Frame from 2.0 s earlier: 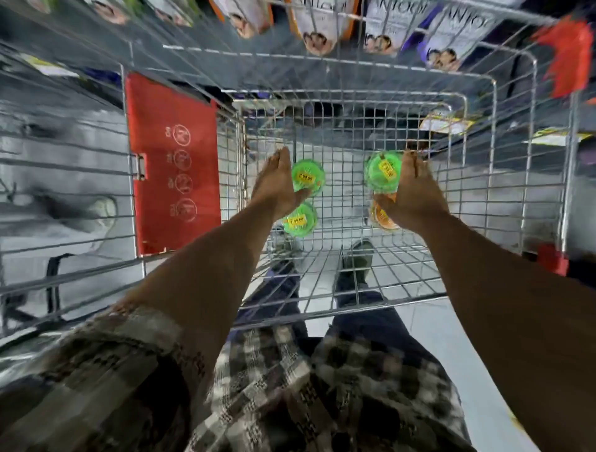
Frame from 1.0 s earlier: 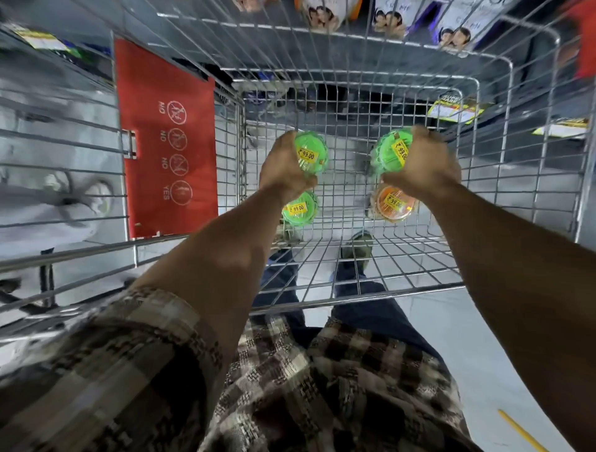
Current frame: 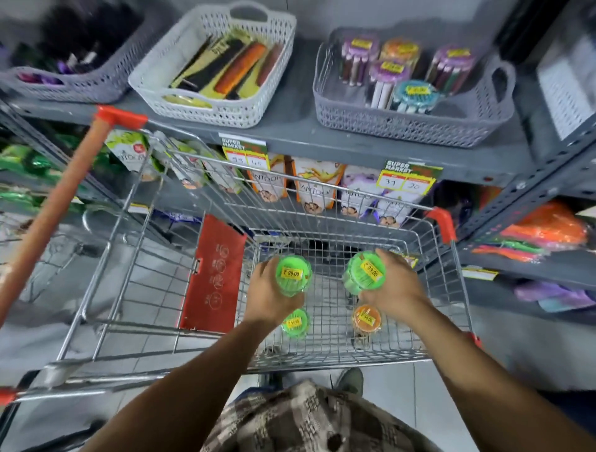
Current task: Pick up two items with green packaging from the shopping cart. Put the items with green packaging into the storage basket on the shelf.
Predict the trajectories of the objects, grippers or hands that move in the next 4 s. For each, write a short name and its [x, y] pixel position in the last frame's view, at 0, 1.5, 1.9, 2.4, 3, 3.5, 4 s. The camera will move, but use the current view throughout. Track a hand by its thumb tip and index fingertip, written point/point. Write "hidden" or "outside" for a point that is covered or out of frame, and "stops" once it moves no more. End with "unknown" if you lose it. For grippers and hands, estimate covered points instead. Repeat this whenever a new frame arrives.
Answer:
green-lidded clear jar: [292, 276] [361, 44] [350, 64] [351, 71] stops
green-lidded clear jar: [365, 273] [477, 29] [460, 52] [437, 73] [435, 73] [440, 64] [440, 64]
left hand: [303, 297]/[285, 259] [381, 66]/[351, 45] [365, 79]/[339, 58] [363, 89]/[335, 80] [363, 90]/[336, 65] [356, 44]/outside [341, 53]/outside
right hand: [359, 297]/[379, 248] [471, 68]/[477, 10] [462, 78]/[466, 31] [439, 100]/[438, 61] [436, 99]/[440, 50] [451, 64]/[463, 10] [429, 41]/outside

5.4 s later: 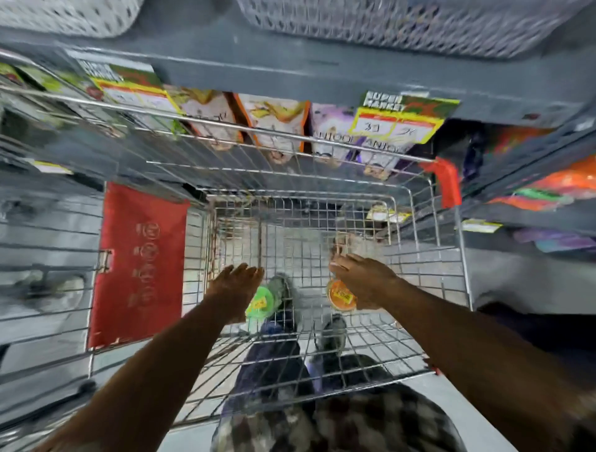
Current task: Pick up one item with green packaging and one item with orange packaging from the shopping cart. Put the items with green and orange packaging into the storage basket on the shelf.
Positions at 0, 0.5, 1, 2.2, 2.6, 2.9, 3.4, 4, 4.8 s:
green-lidded clear jar: [262, 302] [268, 300] [268, 287] [268, 108] outside outside outside outside outside
orange-lidded clear jar: [342, 294] [333, 299] [336, 284] [537, 137] outside outside outside outside outside
left hand: [243, 313]/[259, 265] [251, 315]/[264, 277] [250, 304]/[267, 254] [277, 189]/outside outside outside outside outside outside
right hand: [345, 287]/[331, 261] [343, 301]/[330, 282] [343, 298]/[334, 263] [485, 230]/outside outside outside outside [516, 9]/outside [493, 6]/outside

